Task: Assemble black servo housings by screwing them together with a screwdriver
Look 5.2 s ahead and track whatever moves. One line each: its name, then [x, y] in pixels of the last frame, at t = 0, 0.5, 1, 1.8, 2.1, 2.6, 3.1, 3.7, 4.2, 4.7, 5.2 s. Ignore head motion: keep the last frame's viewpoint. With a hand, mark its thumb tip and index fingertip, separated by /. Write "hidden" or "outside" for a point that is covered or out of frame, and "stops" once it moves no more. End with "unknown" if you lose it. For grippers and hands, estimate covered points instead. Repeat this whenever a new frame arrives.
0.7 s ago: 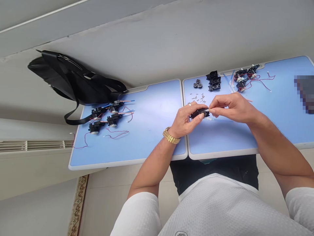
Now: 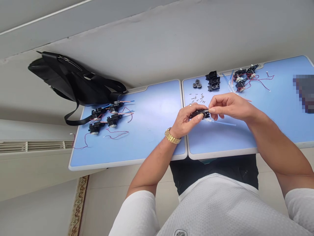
black servo housing with tubes and wire: [201, 114] [197, 110] [195, 108] [196, 110] [197, 109] [197, 109] [197, 109] [198, 108] stops
left hand: [204, 116]/[208, 112] [200, 111]/[204, 107] [199, 110]/[202, 104] [201, 110]/[204, 106] [200, 108]/[203, 106] [201, 109]/[203, 105] [202, 110]/[204, 104] [200, 111]/[206, 103] [201, 113]/[208, 104] [202, 113]/[207, 103] [202, 113]/[206, 106]
right hand: [205, 112]/[211, 114] [212, 99]/[214, 96] [204, 115]/[209, 118] [207, 111]/[209, 113] [206, 110]/[210, 114] [206, 112]/[211, 115] [206, 111]/[211, 116] [207, 110]/[212, 116] [208, 113]/[214, 118] [209, 113]/[215, 118] [211, 114]/[216, 119]

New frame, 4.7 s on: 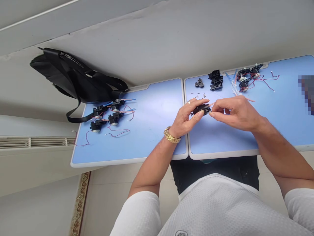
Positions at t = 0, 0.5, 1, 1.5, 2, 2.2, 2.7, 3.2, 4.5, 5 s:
right hand: [212, 113]/[217, 118] [213, 114]/[218, 119] [212, 112]/[216, 117] [212, 110]/[221, 115] [212, 110]/[216, 116] [211, 110]/[214, 115] [210, 112]/[215, 118] [211, 112]/[213, 118] stops

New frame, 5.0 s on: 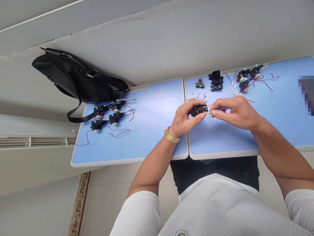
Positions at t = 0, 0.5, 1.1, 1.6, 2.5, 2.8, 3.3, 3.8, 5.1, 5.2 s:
left hand: [208, 116]/[206, 107] [205, 112]/[207, 105] [207, 111]/[207, 104] [205, 110]/[206, 103] [206, 109]/[205, 105] [206, 109]/[204, 109] [204, 108]/[204, 107] [207, 110]/[206, 108] [205, 110]/[204, 105] [201, 107]/[204, 105]
right hand: [212, 112]/[212, 117] [212, 112]/[214, 117] [210, 110]/[213, 113] [209, 111]/[214, 115] [210, 108]/[212, 116] [208, 110]/[213, 118] [207, 110]/[208, 117] [207, 110]/[207, 115] [210, 106]/[214, 110] [216, 96]/[221, 105]

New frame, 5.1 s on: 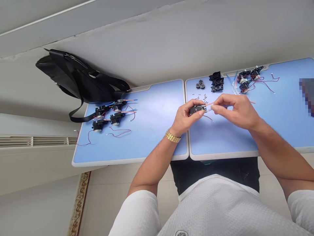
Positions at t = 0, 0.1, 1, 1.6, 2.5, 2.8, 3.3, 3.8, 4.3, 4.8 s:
black servo housing with tubes and wire: [198, 109] [198, 108] [193, 107] [189, 107] [194, 105] [192, 108] [170, 95] [171, 95] [175, 97] [175, 97]
small screwdriver with clear and red handle: hidden [233, 118] [233, 118] [242, 118] [229, 77] [236, 82] [229, 86] [217, 96] stops
left hand: [206, 111]/[204, 106] [201, 107]/[204, 106] [195, 102]/[198, 103] [194, 97]/[192, 103] [203, 111]/[202, 101] [202, 112]/[199, 105] [178, 93]/[175, 91] [181, 93]/[177, 91] [185, 95]/[181, 92] [186, 96]/[181, 93]
right hand: [211, 107]/[215, 111] [217, 97]/[222, 106] [233, 97]/[230, 101] [245, 119]/[246, 120] [231, 76]/[236, 71] [238, 76]/[241, 80] [227, 84]/[229, 83] [216, 97]/[215, 96] [216, 98]/[214, 97] [218, 96]/[217, 94]

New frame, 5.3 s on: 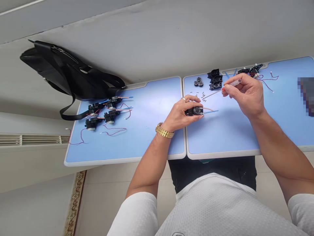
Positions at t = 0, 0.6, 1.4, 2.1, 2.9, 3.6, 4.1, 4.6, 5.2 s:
black servo housing with tubes and wire: [195, 111] [196, 112] [195, 111] [180, 100] stops
small screwdriver with clear and red handle: [222, 89] [221, 92] [222, 91] [213, 94] [209, 97] stops
left hand: [203, 117]/[203, 108] [202, 117]/[206, 107] [203, 115]/[205, 105] [183, 95]/[187, 87] stops
right hand: [221, 86]/[224, 87] [219, 88]/[222, 89] [220, 87]/[222, 87] [216, 98]/[212, 94] [212, 101]/[207, 99] stops

